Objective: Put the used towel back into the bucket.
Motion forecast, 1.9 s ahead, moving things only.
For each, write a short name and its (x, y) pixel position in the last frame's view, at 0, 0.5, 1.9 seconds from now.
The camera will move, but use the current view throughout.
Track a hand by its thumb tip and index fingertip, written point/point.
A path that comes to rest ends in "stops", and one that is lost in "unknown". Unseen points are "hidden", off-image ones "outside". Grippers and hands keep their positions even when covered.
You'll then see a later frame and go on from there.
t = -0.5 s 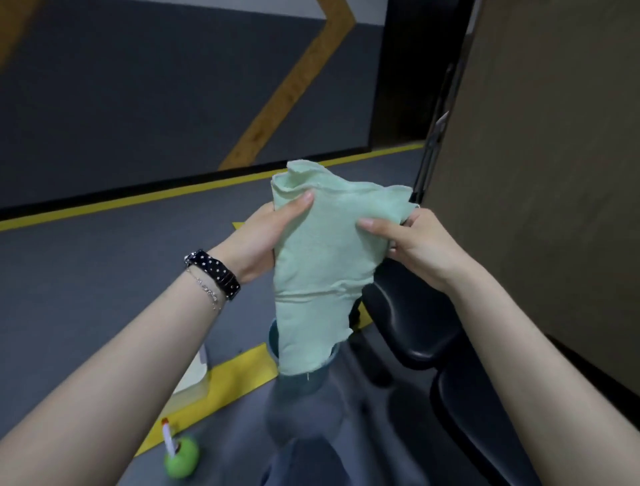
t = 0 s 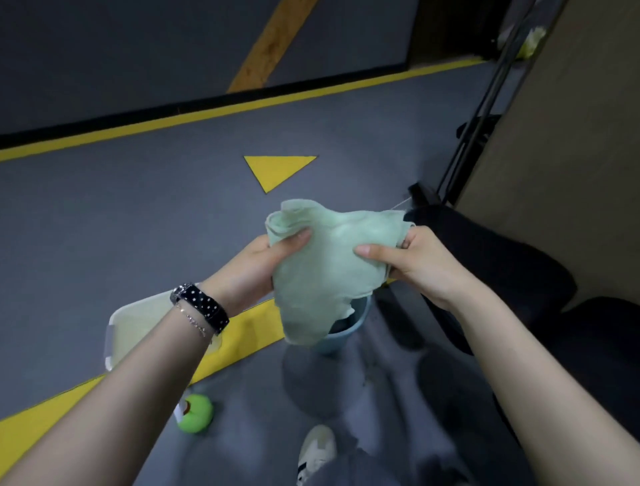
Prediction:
light green towel: (326, 266) (325, 318) (324, 336)
left hand: (311, 231)/(329, 233) (314, 281)/(328, 282) (330, 310)/(328, 290)
right hand: (360, 251)/(352, 238) (349, 290)/(343, 283) (337, 318)/(334, 296)

